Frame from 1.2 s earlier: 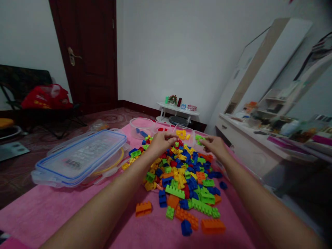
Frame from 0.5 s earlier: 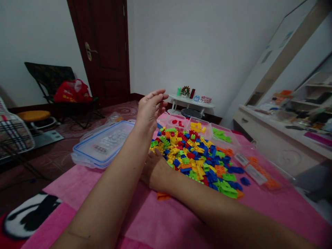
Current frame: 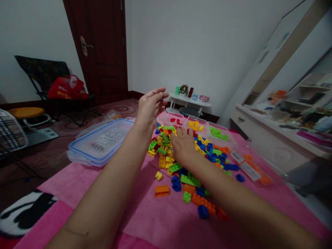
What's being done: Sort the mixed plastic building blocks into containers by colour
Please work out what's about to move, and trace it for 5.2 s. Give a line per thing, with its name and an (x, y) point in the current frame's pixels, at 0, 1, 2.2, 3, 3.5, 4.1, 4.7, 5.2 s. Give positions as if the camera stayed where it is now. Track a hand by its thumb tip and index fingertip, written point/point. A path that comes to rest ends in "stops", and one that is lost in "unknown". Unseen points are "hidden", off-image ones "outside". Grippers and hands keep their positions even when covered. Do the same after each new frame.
handful of yellow blocks: hidden hidden (203, 137) (199, 146) hidden hidden hidden hidden
left hand: (164, 94)/(164, 88) (181, 145)/(184, 136) (200, 134)/(195, 139) (179, 138)/(179, 135) (179, 139)/(179, 138) (179, 134)/(178, 129) (181, 136)/(177, 140) (182, 139)/(180, 139)
right hand: (170, 146)/(170, 139) (206, 148)/(205, 139) (199, 138)/(202, 135) (198, 137)/(194, 136) unknown

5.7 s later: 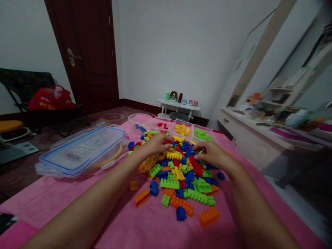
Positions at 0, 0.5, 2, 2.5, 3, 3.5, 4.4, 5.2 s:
handful of red blocks: (196, 166) (197, 160) (180, 145) (168, 133) (161, 125) stops
handful of yellow blocks: hidden hidden hidden hidden hidden hidden (181, 149) (175, 146)
left hand: (172, 145)/(173, 144) (174, 158)/(175, 154) (181, 138)/(184, 139) unknown
right hand: (195, 157)/(192, 152) (196, 161)/(197, 157) (189, 135)/(190, 131) (199, 132)/(198, 130) (197, 133)/(196, 133) (192, 143)/(190, 142) (179, 154)/(179, 152) (174, 150)/(171, 143)

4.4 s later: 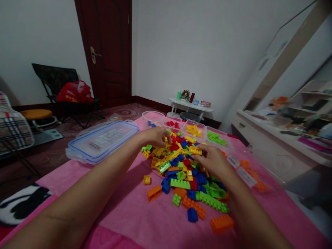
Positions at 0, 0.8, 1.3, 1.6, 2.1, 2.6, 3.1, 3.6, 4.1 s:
handful of yellow blocks: (195, 150) (189, 146) (197, 143) (199, 141) (199, 128) hidden hidden hidden hidden
left hand: (162, 145)/(171, 145) (184, 146)/(186, 143) (160, 162)/(168, 156) (180, 143)/(173, 146) (180, 136)/(173, 143) (180, 140)/(177, 145) (179, 151)/(173, 153) (165, 159)/(163, 157) (174, 153)/(173, 152)
right hand: (193, 155)/(192, 153) (188, 151)/(186, 143) (194, 147)/(195, 148) (194, 145)/(195, 146) (194, 132)/(197, 133) (185, 139)/(183, 136) (190, 146)/(189, 144) (191, 146)/(189, 144) (187, 149)/(184, 145)

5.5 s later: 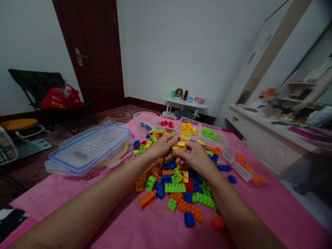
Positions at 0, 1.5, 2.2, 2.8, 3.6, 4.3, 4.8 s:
small green blocks: hidden hidden hidden hidden hidden (201, 173) (203, 157)
left hand: (181, 136)/(180, 141) (147, 135)/(145, 134) (164, 145)/(158, 143) outside/(256, 245) (185, 165)/(189, 157) (183, 160)/(182, 151) (178, 144)/(185, 137)
right hand: (173, 149)/(173, 149) (128, 193)/(132, 177) (187, 151)/(190, 144) (217, 147)/(217, 147) (197, 145)/(195, 145) (209, 181)/(208, 172) (208, 160)/(205, 155)

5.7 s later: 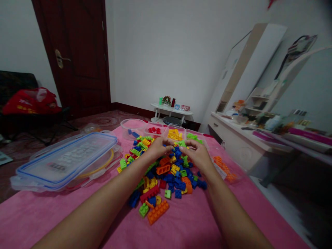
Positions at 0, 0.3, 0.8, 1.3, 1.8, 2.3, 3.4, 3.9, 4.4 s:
small green blocks: (182, 145) (181, 149) (189, 137) hidden hidden hidden hidden hidden hidden
handful of green blocks: hidden hidden hidden hidden (170, 148) hidden hidden hidden (170, 139)
left hand: (175, 148)/(174, 146) (168, 140)/(170, 139) (159, 146)/(161, 145) (155, 161)/(153, 158) (173, 145)/(172, 147) (176, 150)/(178, 147) (152, 156)/(156, 149) (151, 148)/(156, 145) (170, 143)/(174, 135)
right hand: (179, 149)/(182, 147) (179, 151)/(182, 150) (189, 132)/(189, 131) (177, 155)/(176, 149) (173, 142)/(174, 143) (170, 149)/(171, 150) (157, 159)/(154, 152) (161, 153)/(159, 158) (172, 142)/(173, 143)

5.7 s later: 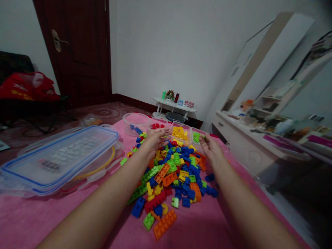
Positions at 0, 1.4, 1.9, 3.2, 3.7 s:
left hand: (167, 132)/(170, 129) (166, 157)/(170, 156) (154, 174)/(157, 169) (171, 140)/(172, 140) (179, 151)/(178, 152)
right hand: (203, 134)/(206, 136) (174, 168)/(174, 158) (180, 165)/(177, 157) unknown

